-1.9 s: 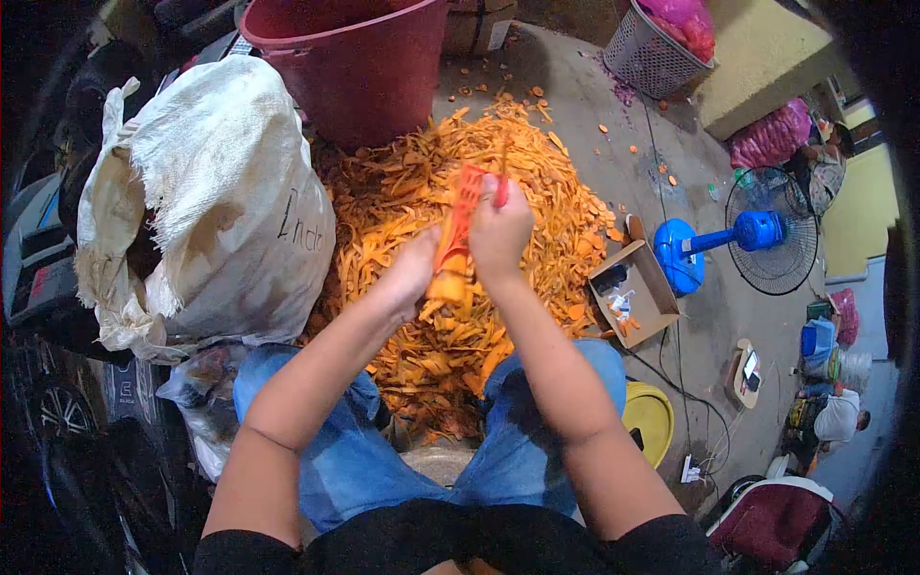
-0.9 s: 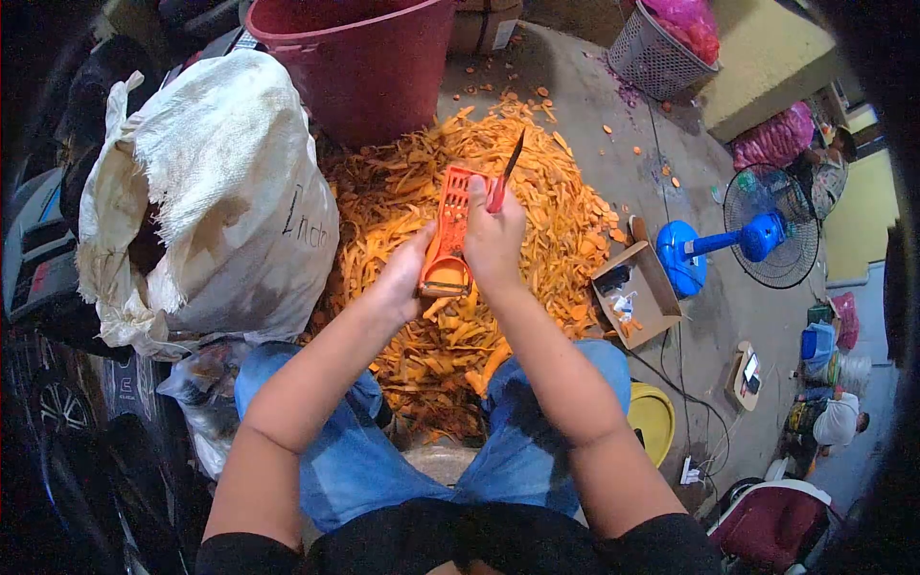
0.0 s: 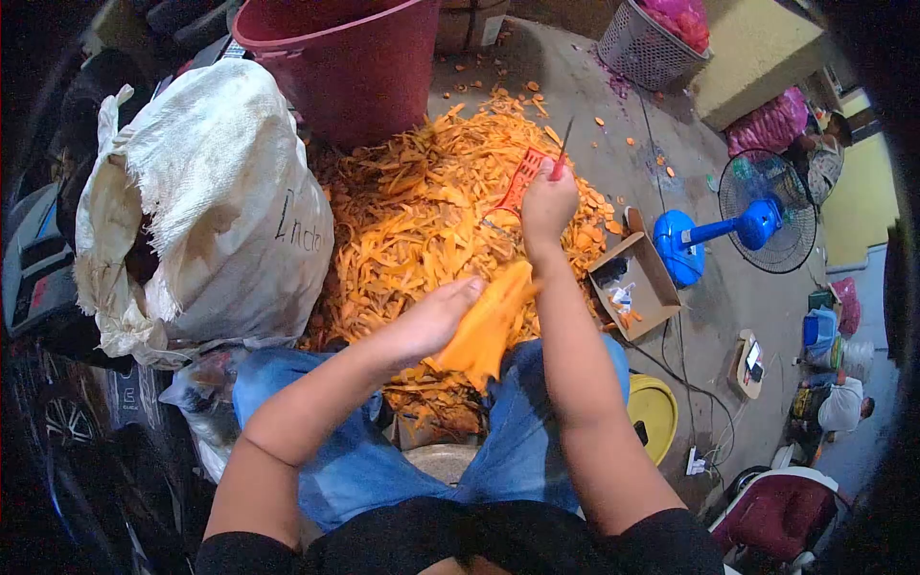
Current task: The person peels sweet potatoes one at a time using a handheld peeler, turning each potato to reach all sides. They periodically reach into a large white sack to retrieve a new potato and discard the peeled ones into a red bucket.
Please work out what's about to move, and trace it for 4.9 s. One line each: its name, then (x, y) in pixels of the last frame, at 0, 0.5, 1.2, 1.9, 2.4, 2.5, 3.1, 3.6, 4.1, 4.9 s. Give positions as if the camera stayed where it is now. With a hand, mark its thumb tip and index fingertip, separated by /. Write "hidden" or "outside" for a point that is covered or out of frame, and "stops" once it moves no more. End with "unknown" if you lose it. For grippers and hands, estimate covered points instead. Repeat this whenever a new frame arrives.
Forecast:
peeled orange sweet potato: (486, 319) (432, 253) (457, 289) (424, 245) (434, 262) (430, 259) (415, 213) (411, 236) (426, 257) (422, 263)
red-orange plastic peeler: (520, 187) (473, 201) (507, 188) (503, 188) (443, 222) (454, 213) (463, 248) (470, 240) (457, 216) (451, 214)
red-handled knife: (561, 158) (534, 159) (554, 161) (556, 159) (497, 171) (513, 166) (460, 200) (483, 193) (509, 167) (508, 168)
left hand: (477, 276)/(490, 283) (423, 227)/(453, 241) (454, 256)/(474, 272) (408, 219)/(433, 226) (420, 220)/(448, 227) (426, 221)/(453, 233) (416, 232)/(405, 202) (393, 205)/(422, 212) (422, 222)/(448, 239) (416, 224)/(445, 234)
right hand: (548, 160)/(545, 175) (502, 161)/(490, 187) (535, 163)/(528, 176) (533, 153)/(525, 175) (466, 175)/(461, 197) (485, 165)/(475, 186) (462, 221)/(461, 222) (465, 204)/(468, 219) (475, 174)/(470, 199) (485, 165)/(478, 182)

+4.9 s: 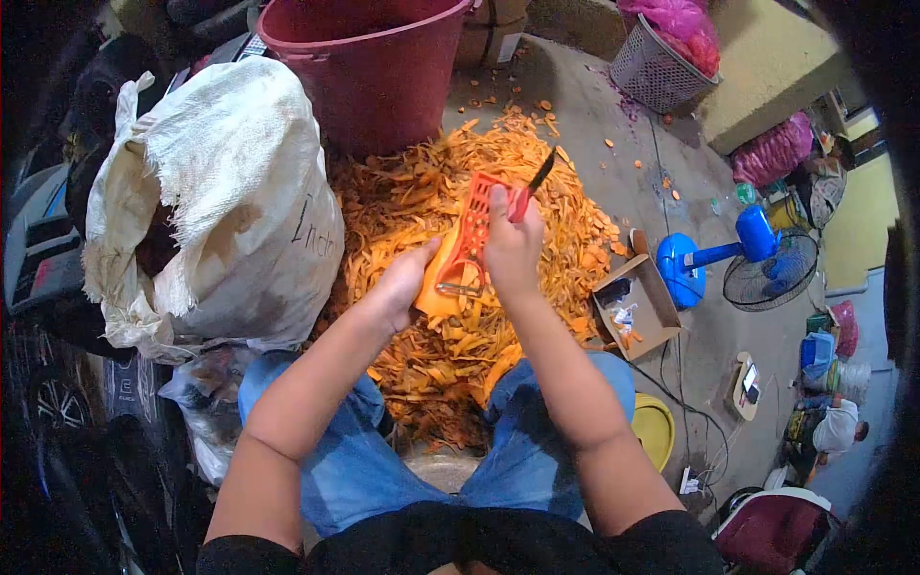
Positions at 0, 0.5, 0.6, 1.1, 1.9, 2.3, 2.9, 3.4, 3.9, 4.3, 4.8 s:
peeled orange sweet potato: (440, 276) (442, 272) (452, 287) (455, 245) (452, 254) (420, 266) outside hidden hidden hidden hidden
red-orange plastic peeler: (471, 230) (458, 243) (463, 245) (510, 223) (463, 218) (497, 235) (538, 209) (526, 214) (523, 218) (520, 220) (526, 215)
red-handled knife: (529, 190) (512, 197) (509, 200) (548, 185) (500, 192) (515, 190) (587, 167) (565, 171) (560, 174) (553, 173) (563, 170)
left hand: (437, 237)/(463, 249) (434, 240)/(464, 248) (442, 244)/(471, 256) (470, 265)/(466, 252) (442, 281)/(443, 253) (407, 285)/(408, 263) outside (218, 243)/(220, 222) (228, 234)/(228, 209) (229, 231)/(229, 204) (207, 237)/(204, 207)
right hand: (508, 185)/(499, 201) (485, 197)/(478, 209) (485, 199)/(481, 212) (529, 188)/(524, 198) (477, 198)/(474, 208) (501, 196)/(512, 205) (561, 173)/(554, 194) (544, 174)/(541, 191) (537, 176)/(541, 200) (534, 178)/(534, 195) (540, 176)/(542, 195)

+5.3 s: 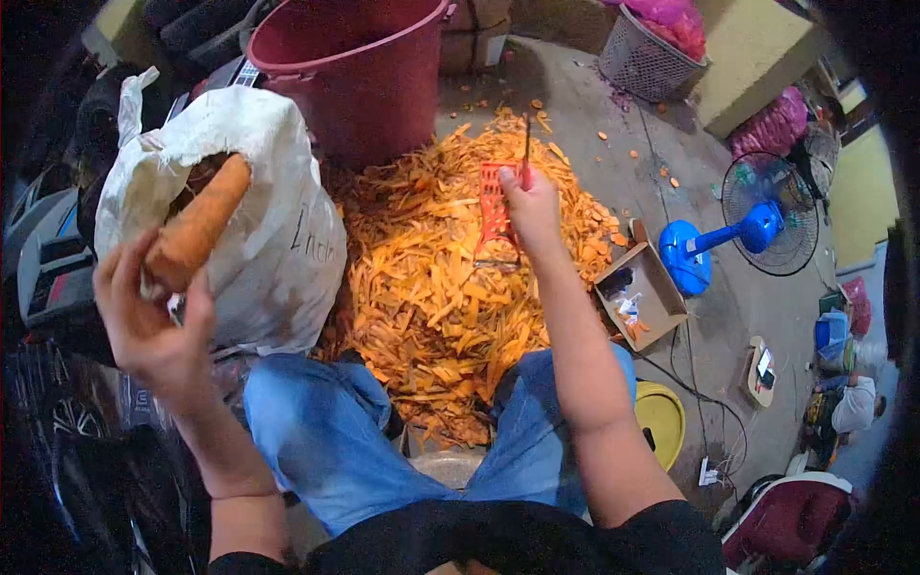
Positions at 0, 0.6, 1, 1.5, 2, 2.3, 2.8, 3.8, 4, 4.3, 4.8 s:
long orange sweet potato: (200, 223) (440, 228) (451, 229) (429, 238) (438, 251) (436, 253) (439, 274) (438, 281) (462, 290) (433, 266) (444, 272)
red-orange plastic peeler: (494, 211) (512, 204) (499, 205) (481, 211) (476, 212) (459, 222) (446, 230) (441, 238) (529, 192) (446, 226) (504, 194)
red-handled knife: (526, 162) (551, 162) (545, 168) (528, 171) (524, 172) (503, 177) (489, 181) (479, 197) (567, 178) (494, 179) (558, 166)
left hand: (177, 274)/(132, 231) (418, 248)/(431, 225) (436, 245)/(452, 234) (428, 223)/(446, 235) (423, 221)/(451, 235) (424, 225)/(451, 237) (424, 234)/(452, 239) (435, 237)/(454, 245) (452, 264)/(470, 283) (430, 235)/(456, 244) (438, 244)/(459, 267)
right hand: (503, 170)/(505, 185) (526, 172)/(521, 181) (518, 167)/(507, 180) (503, 173)/(489, 181) (499, 170)/(486, 193) (477, 179)/(469, 205) (465, 183)/(460, 202) (462, 195)/(463, 215) (553, 165)/(546, 179) (477, 182)/(470, 198) (531, 165)/(520, 175)

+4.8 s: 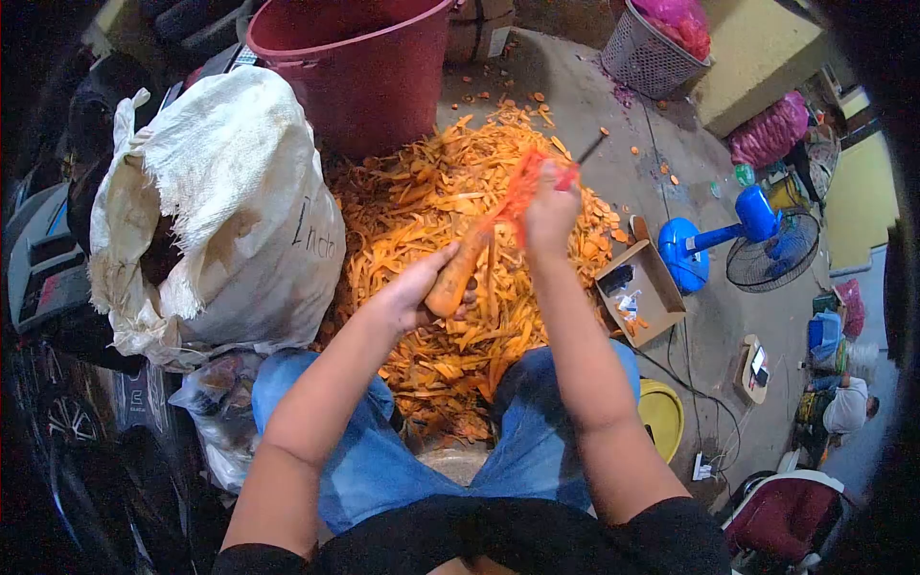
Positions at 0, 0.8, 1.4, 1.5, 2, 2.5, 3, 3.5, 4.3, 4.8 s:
long orange sweet potato: (457, 272) (447, 283) (447, 283) (451, 288) (445, 288) (448, 264) (455, 268) (470, 280) (447, 285) (454, 271)
red-orange plastic peeler: (520, 193) (452, 235) (451, 235) (466, 219) (448, 238) (473, 217) (525, 189) (563, 184) (452, 238) (494, 203)
red-handled knife: (576, 167) (495, 186) (492, 194) (505, 191) (484, 195) (530, 175) (584, 166) (615, 168) (491, 199) (557, 168)
left hand: (451, 243)/(473, 267) (436, 227)/(468, 242) (442, 231)/(469, 245) (446, 239)/(472, 255) (434, 227)/(464, 239) (438, 232)/(466, 247) (445, 240)/(476, 264) (464, 257)/(486, 281) (446, 229)/(471, 241) (449, 234)/(477, 250)
right hand: (549, 164)/(537, 174) (480, 188)/(480, 206) (478, 192)/(477, 209) (494, 184)/(496, 201) (475, 191)/(477, 210) (501, 176)/(496, 193) (556, 161)/(545, 174) (583, 159)/(570, 168) (485, 192)/(486, 209) (526, 166)/(519, 180)

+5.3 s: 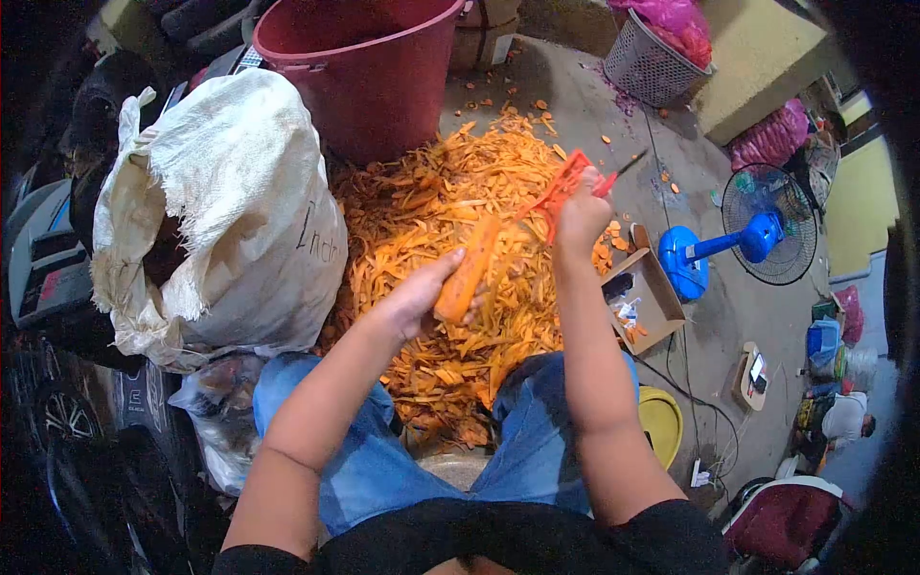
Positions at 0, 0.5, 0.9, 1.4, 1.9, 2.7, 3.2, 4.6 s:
long orange sweet potato: (467, 270) (482, 285) (461, 285) (458, 288) (460, 283) (459, 260) (494, 306) (471, 285)
red-orange plastic peeler: (561, 188) (573, 189) (473, 235) (464, 241) (471, 236) (535, 192) (581, 187) (561, 188)
red-handled knife: (615, 175) (622, 178) (517, 195) (509, 198) (517, 196) (595, 170) (632, 175) (616, 170)
left hand: (464, 252)/(494, 273) (476, 263)/(493, 281) (456, 245)/(480, 254) (449, 232)/(477, 244) (453, 236)/(483, 252) (449, 238)/(478, 259) (489, 282)/(504, 297) (467, 268)/(485, 287)
right hand: (593, 171)/(582, 179) (602, 168)/(591, 177) (499, 192)/(500, 212) (499, 194)/(490, 210) (506, 187)/(501, 201) (567, 163)/(554, 176) (608, 165)/(592, 174) (593, 165)/(580, 181)

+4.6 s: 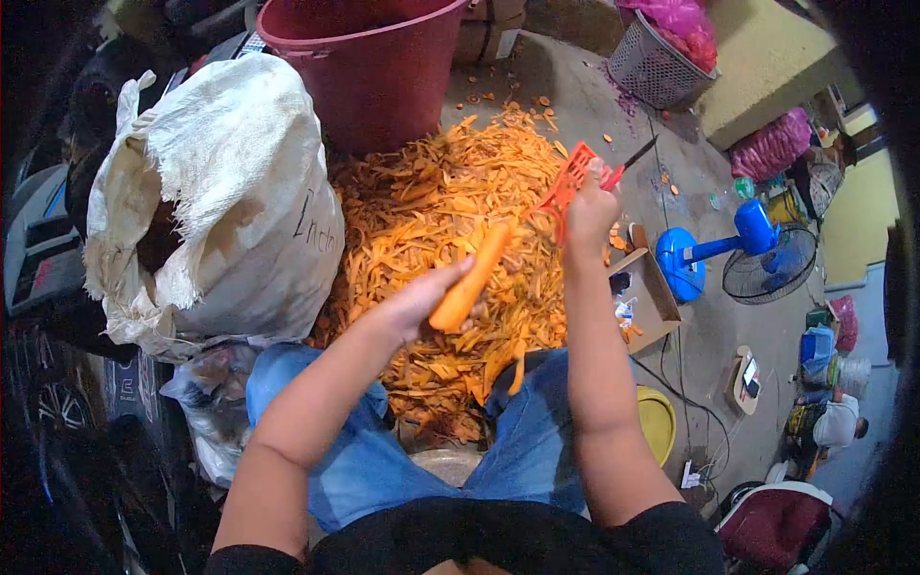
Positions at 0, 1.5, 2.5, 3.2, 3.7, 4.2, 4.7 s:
long orange sweet potato: (471, 279) (488, 293) (452, 230) (455, 263) (460, 239) (437, 224) (440, 228)
red-orange plastic peeler: (566, 184) (547, 187) (486, 276) (464, 310) (478, 266) (467, 267) (464, 272)
red-handled knife: (622, 168) (589, 174) (490, 226) (450, 210) (490, 215) (464, 227) (466, 232)
left hand: (468, 261)/(485, 281) (480, 270)/(502, 296) (449, 250)/(443, 229) (477, 272)/(477, 241) (462, 261)/(455, 225) (437, 245)/(428, 216) (433, 247)/(426, 223)
right hand: (599, 163)/(586, 178) (576, 161)/(569, 174) (488, 238)/(498, 246) (440, 253)/(430, 247) (485, 229)/(481, 224) (474, 244)/(479, 241) (468, 242)/(476, 242)

